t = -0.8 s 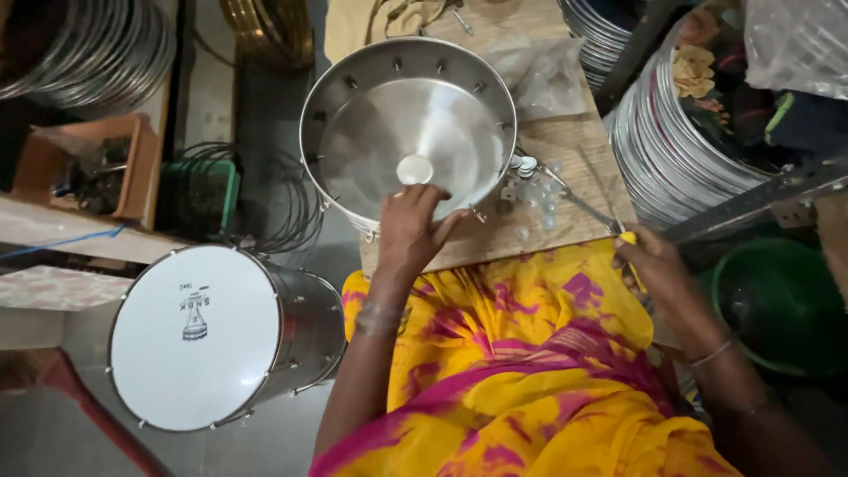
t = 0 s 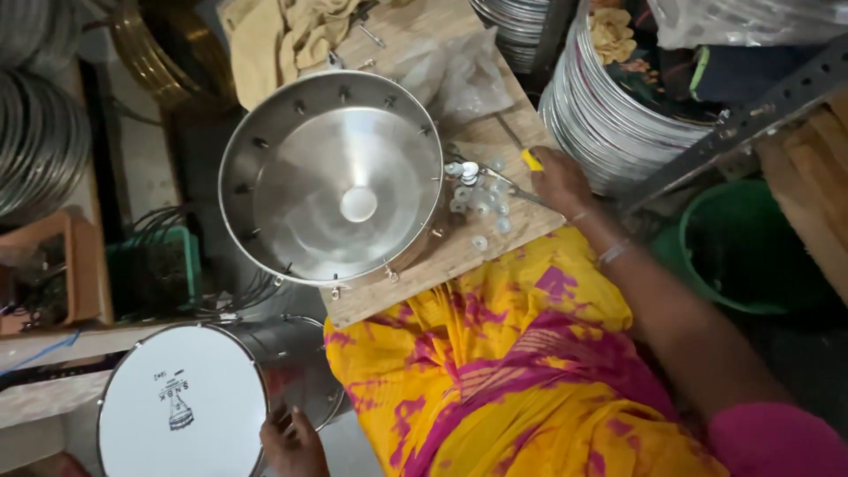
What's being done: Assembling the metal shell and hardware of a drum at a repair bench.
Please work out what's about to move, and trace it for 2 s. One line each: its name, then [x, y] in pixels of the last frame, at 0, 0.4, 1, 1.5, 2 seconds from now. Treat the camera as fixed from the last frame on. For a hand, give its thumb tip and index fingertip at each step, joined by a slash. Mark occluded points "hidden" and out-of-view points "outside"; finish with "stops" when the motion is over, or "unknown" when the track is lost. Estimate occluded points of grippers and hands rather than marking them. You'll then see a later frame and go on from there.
left hand: [298, 408]/[282, 406] [293, 354]/[274, 351] [383, 259]/[362, 247] [334, 274]/[313, 273] [365, 268]/[338, 270]
right hand: [535, 173]/[532, 151] [563, 219]/[564, 198] [566, 218]/[563, 209] [500, 241]/[488, 234] [505, 177]/[497, 168]

